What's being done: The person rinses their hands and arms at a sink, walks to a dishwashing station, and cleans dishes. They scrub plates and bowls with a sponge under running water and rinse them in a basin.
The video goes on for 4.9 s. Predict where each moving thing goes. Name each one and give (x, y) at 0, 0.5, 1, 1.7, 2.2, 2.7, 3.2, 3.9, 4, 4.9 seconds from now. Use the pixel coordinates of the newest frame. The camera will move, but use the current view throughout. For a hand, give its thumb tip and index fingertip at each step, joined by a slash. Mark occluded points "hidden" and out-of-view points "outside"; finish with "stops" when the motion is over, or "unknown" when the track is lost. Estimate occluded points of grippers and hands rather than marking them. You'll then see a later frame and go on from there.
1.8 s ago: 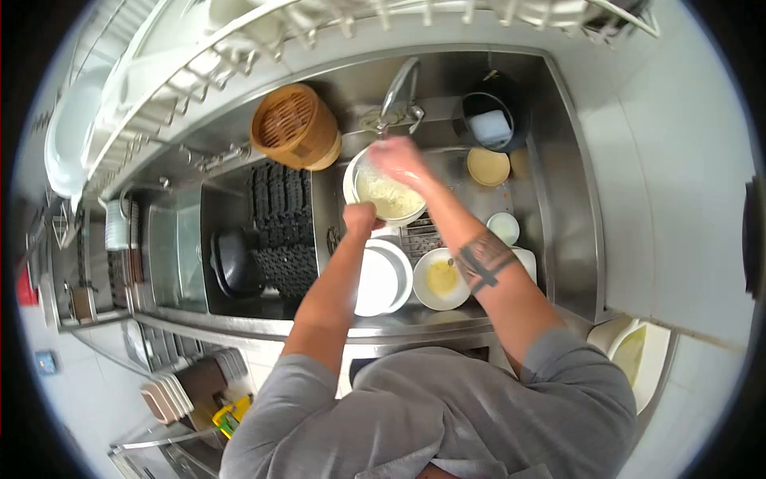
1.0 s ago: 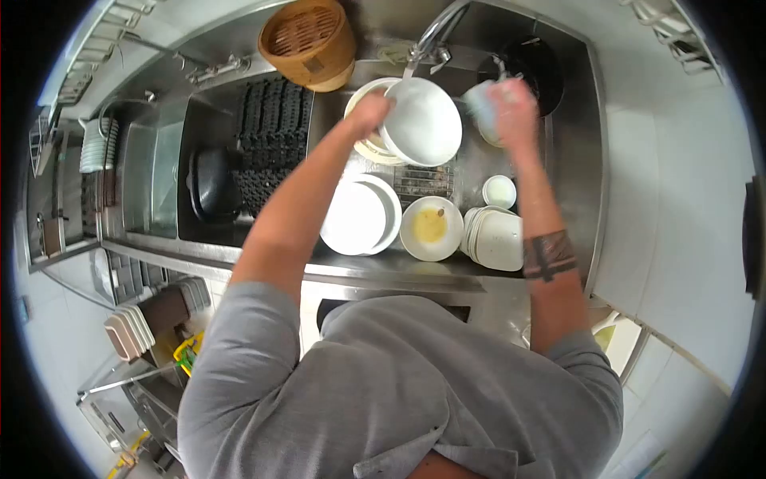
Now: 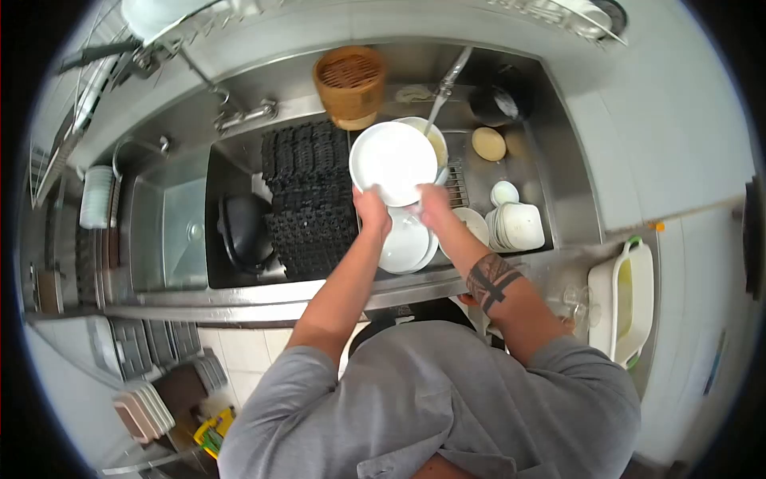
light blue sponge: (414, 208) (465, 174) (492, 179) (518, 185) (489, 155) (483, 163) (493, 102) (424, 181) (432, 171) (429, 177)
white bowl: (393, 163) (420, 173) (459, 162) (482, 170) (476, 172) (470, 181) (478, 173) stops
white bowl: (429, 141) (429, 141) (429, 141) (429, 141) (421, 138) (424, 134) (453, 127) (421, 159) (424, 165) (419, 146)
left hand: (375, 180)/(365, 166) (392, 158)/(384, 150) (437, 151)/(433, 152) (455, 169)/(451, 166) (414, 163)/(421, 165) (402, 150)/(400, 152) (440, 114)/(439, 109) (391, 148)/(391, 151) (390, 150)/(390, 152) (396, 177)/(388, 170)
right hand: (412, 181)/(413, 180) (446, 193)/(456, 174) (477, 173)/(473, 166) (499, 184)/(507, 182) (495, 163)/(494, 161) (485, 167)/(488, 161) (501, 101)/(500, 89) (426, 171)/(419, 170) (432, 170)/(426, 167) (448, 161)/(457, 154)

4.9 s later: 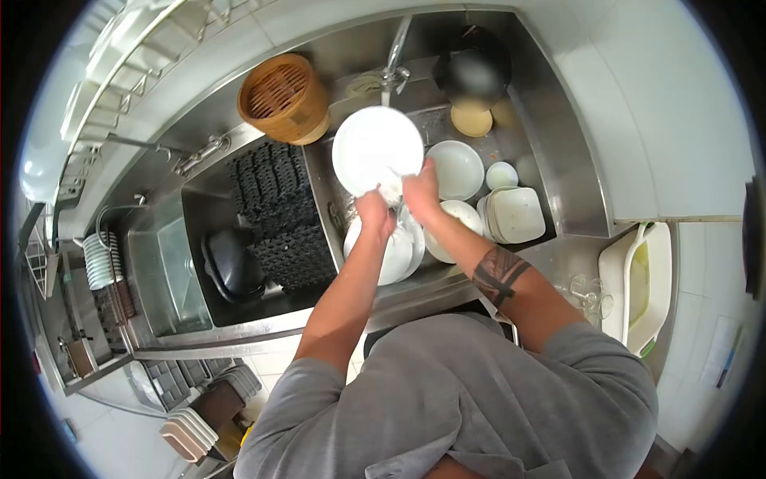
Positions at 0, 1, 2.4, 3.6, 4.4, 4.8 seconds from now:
light blue sponge: (393, 189) (496, 184) (442, 116) hidden (493, 181) (474, 61)
white bowl: (378, 151) (457, 159) (456, 170) stops
white bowl: (387, 133) (387, 133) (382, 172) (394, 180) (453, 167) (460, 155)
left hand: (366, 183)/(358, 175) (375, 160)/(398, 170) (359, 155)/(353, 155) (367, 182)/(366, 173) (429, 173)/(423, 180) (435, 171)/(430, 177)
right hand: (412, 167)/(423, 154) (481, 155)/(486, 153) (445, 106)/(437, 87) (423, 179)/(428, 168) (487, 161)/(484, 156) (487, 61)/(488, 47)

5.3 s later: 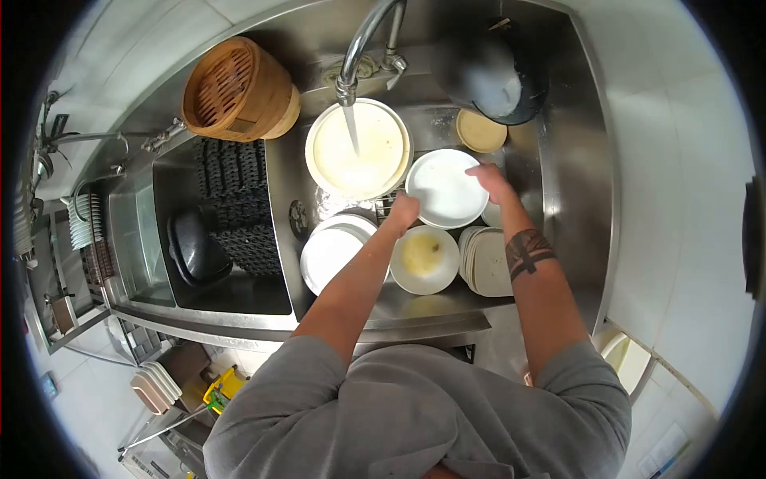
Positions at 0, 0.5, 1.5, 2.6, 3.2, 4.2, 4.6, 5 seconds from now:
white bowl: (436, 212) (435, 211) (343, 174) (291, 268) (121, 280) hidden hidden hidden
white bowl: (437, 202) (437, 201) (356, 168) (296, 284) (118, 280) hidden hidden hidden
white bowl: (448, 188) (443, 177) (393, 144) (343, 291) (126, 264) hidden hidden hidden
left hand: (417, 199)/(406, 190) (403, 149)/(394, 138) (388, 88)/(381, 89) (290, 319)/(285, 323) (119, 282)/(107, 275) (182, 249)/(179, 244) (188, 259)/(185, 252) (171, 243)/(169, 235)
right hand: (466, 170)/(466, 165) (476, 157)/(456, 161) (404, 163)/(381, 159) (355, 215)/(348, 195) (135, 253)/(137, 242) (148, 267)/(149, 263) (182, 270)/(185, 265) (294, 272)/(293, 267)

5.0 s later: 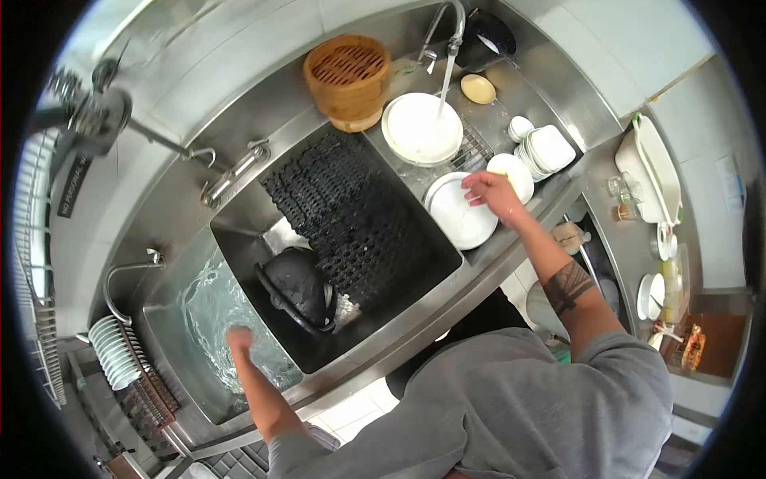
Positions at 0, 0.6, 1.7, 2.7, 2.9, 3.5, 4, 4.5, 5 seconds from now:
light blue sponge: (488, 43) (488, 43) (435, 107) (470, 176) (484, 127) (485, 70) (483, 21) (486, 42) (486, 42)
white deep plate: (424, 127) (431, 118) (472, 106) (455, 127) (456, 116) (477, 115) (455, 106) (461, 103) (446, 109)
left hand: (251, 325)/(243, 320) (431, 130)/(422, 149) (459, 101)/(438, 102) (449, 144)/(440, 141) (444, 145)/(435, 145) (468, 123)/(469, 124) (430, 113)/(427, 110) (444, 93)/(447, 81) (426, 131)/(425, 128)
right hand: (469, 180)/(463, 181) (480, 42)/(475, 39) (455, 98)/(448, 106) (477, 143)/(469, 145) (484, 122)/(484, 122) (485, 95)/(468, 106) (491, 25)/(494, 18) (435, 76)/(431, 80) (443, 73)/(426, 76)

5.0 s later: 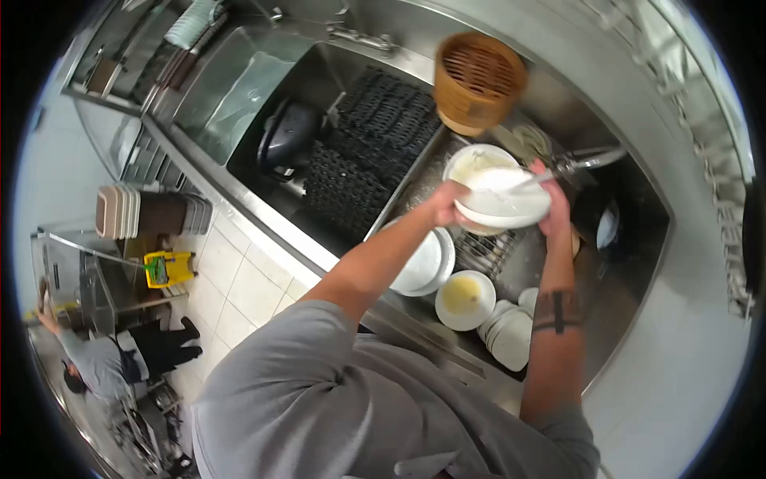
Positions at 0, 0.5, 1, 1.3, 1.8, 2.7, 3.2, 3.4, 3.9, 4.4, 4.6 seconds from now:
white deep plate: (503, 199) (452, 260) (257, 88) (270, 99) (233, 121) hidden hidden hidden hidden hidden hidden
left hand: (468, 184)/(476, 186) (411, 227)/(417, 246) (256, 92)/(266, 94) (257, 112)/(259, 115) (244, 135)/(240, 135) (258, 125)/(266, 121) (232, 116)/(233, 115) (223, 110)/(221, 111) (265, 128)/(267, 125) (257, 118)/(260, 118) (253, 117)/(255, 117)
right hand: (542, 179)/(533, 165) (521, 262)/(512, 260) (182, 91)/(186, 75) (212, 123)/(217, 115) (269, 163)/(276, 164) (300, 194)/(303, 195) stops

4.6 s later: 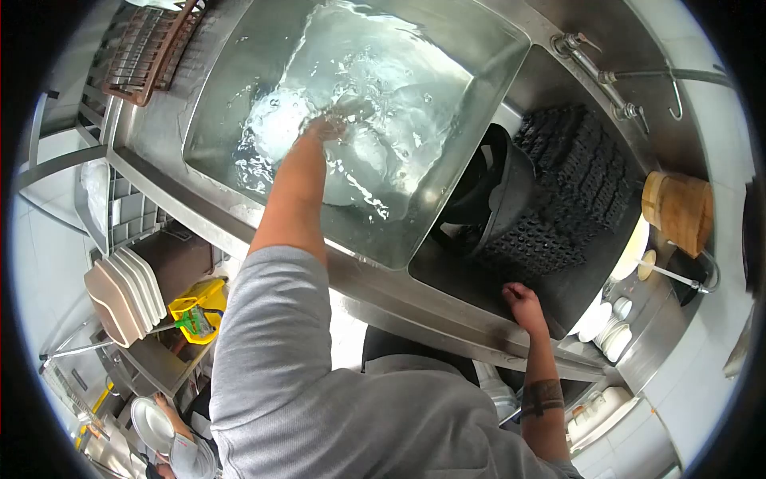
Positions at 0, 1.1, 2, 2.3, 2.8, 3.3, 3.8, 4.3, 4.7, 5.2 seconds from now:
light blue sponge: hidden hidden hidden hidden (696, 312) (683, 278) (673, 317) (659, 287) (668, 301) (631, 346)
large white plate: (632, 248) (632, 248) (632, 248) (632, 248) (632, 248) (627, 245) (637, 259) (643, 316) (642, 315) (651, 298)
left hand: (342, 121)/(339, 119) (322, 126)/(318, 116) (286, 120)/(282, 119) (327, 72)/(332, 81) (655, 297)/(650, 287) (615, 258)/(606, 266) (635, 265)/(635, 250) (658, 308)/(654, 302) (655, 311)/(649, 308) (640, 314)/(638, 299)
right hand: (507, 288)/(507, 284) (510, 287)/(508, 285) (516, 293)/(515, 291) (539, 308)/(534, 305) (655, 278)/(655, 274) (682, 275)/(685, 264) (670, 311)/(674, 300) (643, 290)/(654, 277) (658, 307)/(663, 289) (643, 328)/(645, 310)

